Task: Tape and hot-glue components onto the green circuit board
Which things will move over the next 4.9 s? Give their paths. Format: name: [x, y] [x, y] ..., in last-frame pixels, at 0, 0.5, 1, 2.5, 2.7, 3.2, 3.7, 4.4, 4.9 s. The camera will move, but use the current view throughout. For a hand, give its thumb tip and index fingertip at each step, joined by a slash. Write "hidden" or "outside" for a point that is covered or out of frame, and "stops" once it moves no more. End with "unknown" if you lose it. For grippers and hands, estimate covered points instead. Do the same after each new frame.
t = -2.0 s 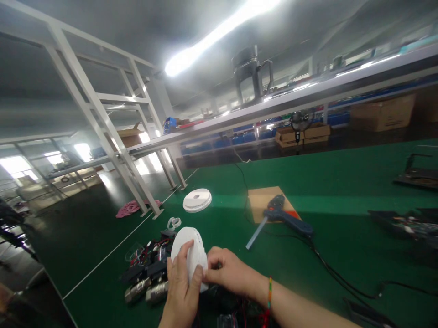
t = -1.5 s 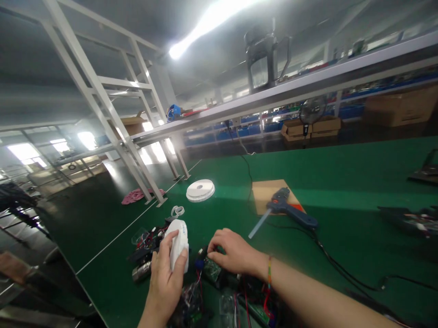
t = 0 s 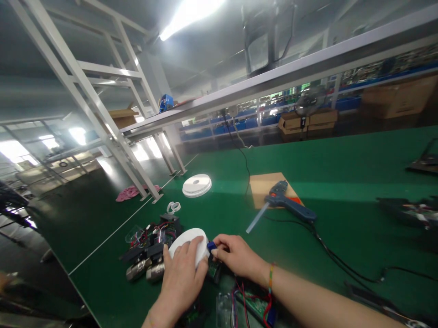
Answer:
white foam tape roll: [189, 249] [191, 251] [178, 228] [202, 226] stops
small blue cylindrical component: [211, 246] [212, 244] [216, 237] [213, 265] [212, 271] [212, 281] [213, 281] stops
green circuit board in black housing: [214, 271] [214, 271] [214, 271] [205, 259] [205, 259] [206, 260] [206, 261] [209, 265] [209, 266]
left hand: [200, 256]/[203, 239] [204, 256]/[204, 239] [192, 236]/[183, 216] [195, 287]/[201, 275] [196, 288]/[204, 273] [200, 286]/[206, 282] [203, 293]/[214, 290] [204, 289]/[211, 294] [205, 287]/[209, 296]
right hand: [213, 252]/[210, 253] [215, 250]/[214, 254] [218, 242]/[222, 246] [217, 266]/[212, 269] [216, 271]/[213, 272] [216, 279]/[215, 282] [217, 279]/[211, 284] [226, 277]/[222, 278] [225, 280]/[224, 282]

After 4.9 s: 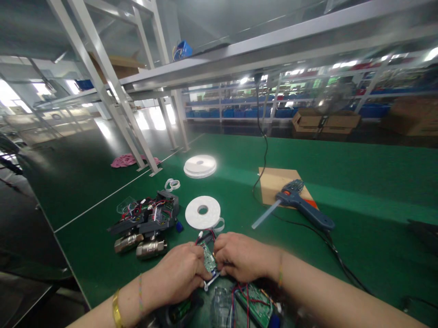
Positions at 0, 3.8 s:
left hand: [201, 277]/[205, 288] [292, 202]/[281, 197]

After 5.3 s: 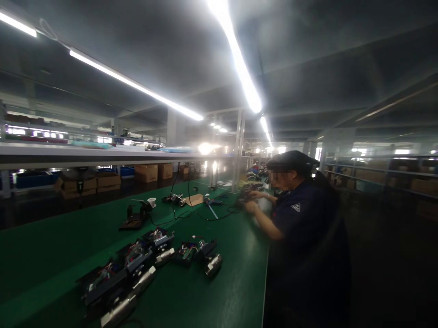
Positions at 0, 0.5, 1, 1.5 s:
blue hot glue gun: hidden hidden [85, 216] [55, 220]

